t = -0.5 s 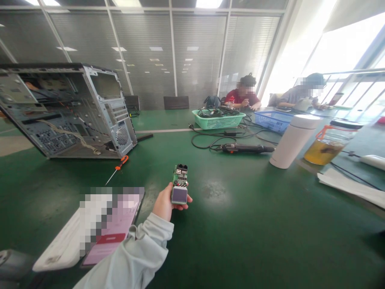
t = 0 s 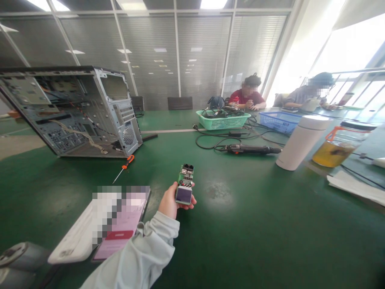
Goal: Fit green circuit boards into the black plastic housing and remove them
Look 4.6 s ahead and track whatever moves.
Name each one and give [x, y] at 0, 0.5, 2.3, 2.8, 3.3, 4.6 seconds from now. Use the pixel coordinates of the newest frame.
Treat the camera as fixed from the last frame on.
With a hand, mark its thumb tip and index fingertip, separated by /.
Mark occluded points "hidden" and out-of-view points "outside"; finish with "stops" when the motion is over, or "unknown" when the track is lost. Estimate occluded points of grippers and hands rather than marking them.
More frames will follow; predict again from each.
green circuit board with display: [185, 185] [198, 184] hidden hidden hidden hidden
left hand: [178, 180]/[195, 185] [197, 191]/[194, 181] [189, 193]/[197, 188] [189, 193]/[196, 188] [189, 191]/[196, 188] [188, 186]/[193, 202]

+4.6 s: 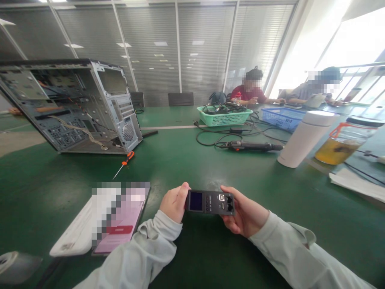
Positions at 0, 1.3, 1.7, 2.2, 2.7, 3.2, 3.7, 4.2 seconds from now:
green circuit board with display: [205, 201] [216, 194] [213, 194] [213, 196] [209, 196] [212, 202] [191, 186] [189, 184]
black plastic housing: [211, 202] [217, 195] [217, 198] [222, 208] [222, 206] [220, 220] [222, 210] [221, 187]
left hand: [187, 182]/[192, 199] [203, 200]/[206, 191] [197, 191]/[200, 188] [206, 200]/[200, 209] [203, 193]/[199, 203] [210, 204]/[207, 218] [185, 180]/[199, 192] [182, 179]/[198, 187]
right hand: [220, 189]/[220, 208] [223, 200]/[223, 189] [213, 204]/[219, 189] [219, 192]/[218, 186] [219, 189]/[218, 187] [215, 202]/[211, 195] [218, 194]/[215, 190] [228, 183]/[219, 188]

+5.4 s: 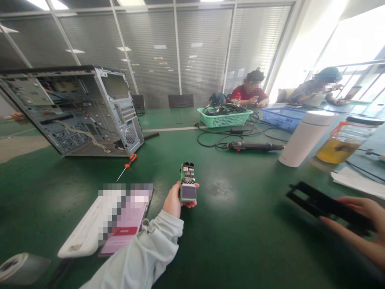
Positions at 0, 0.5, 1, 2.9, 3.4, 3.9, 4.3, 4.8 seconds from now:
green circuit board with display: [188, 182] [189, 184] [204, 192] hidden hidden hidden hidden hidden
green circuit board with display: hidden hidden hidden hidden hidden [286, 198] [209, 189] [207, 194]
black plastic housing: hidden hidden hidden hidden hidden [288, 201] [211, 192] [216, 207]
left hand: [181, 180]/[198, 187] [181, 180]/[200, 191] [197, 188]/[204, 194] [193, 192]/[196, 184] [193, 192]/[197, 184] [192, 192]/[196, 184] [192, 192]/[196, 178] [199, 192]/[199, 197]

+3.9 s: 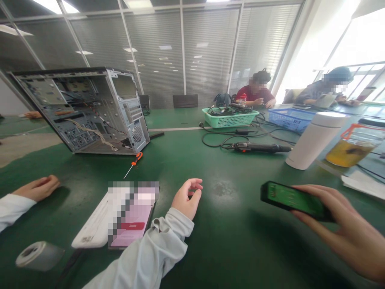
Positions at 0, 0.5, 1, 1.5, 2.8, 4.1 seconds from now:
green circuit board with display: [294, 199] [216, 188] [212, 192] [209, 196] [224, 195] [215, 201]
black plastic housing: [296, 202] [217, 190] [221, 206] [215, 195] [225, 197] [223, 218]
left hand: [198, 191]/[202, 183] [198, 190]/[202, 177] [205, 191]/[205, 196] unknown
right hand: [286, 209]/[281, 188] [221, 195]/[217, 182] [219, 189]/[213, 199] [229, 185]/[221, 200] [220, 205]/[224, 188] [225, 195]/[222, 203]

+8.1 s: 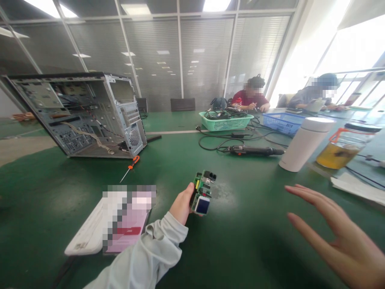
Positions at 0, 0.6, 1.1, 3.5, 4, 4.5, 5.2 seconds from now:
green circuit board with display: [203, 193] [212, 203] [217, 194] hidden hidden hidden hidden
left hand: [196, 181]/[206, 194] [216, 210]/[213, 197] [209, 200]/[205, 189] [198, 197]/[205, 191] [198, 198]/[205, 192] [197, 194]/[204, 189] [207, 202]/[204, 187]
right hand: [285, 214]/[277, 189] [218, 203]/[213, 191] [228, 200]/[223, 187] unknown

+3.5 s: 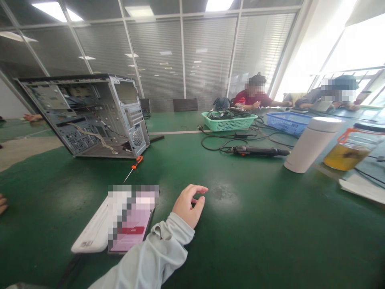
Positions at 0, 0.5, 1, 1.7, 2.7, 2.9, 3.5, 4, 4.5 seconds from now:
green circuit board with display: hidden hidden hidden [219, 191] [223, 202] [223, 203] [226, 204] [226, 205] [229, 206]
black plastic housing: hidden hidden hidden [221, 197] [229, 201] [227, 200] [227, 205] [229, 205] [233, 209]
left hand: [201, 198]/[208, 192] [201, 199]/[208, 192] [200, 194]/[207, 190] [211, 203]/[207, 188] [204, 193]/[208, 206] [211, 197]/[213, 199] [214, 213]/[217, 198] [217, 209]/[213, 199] [221, 207]/[211, 206]

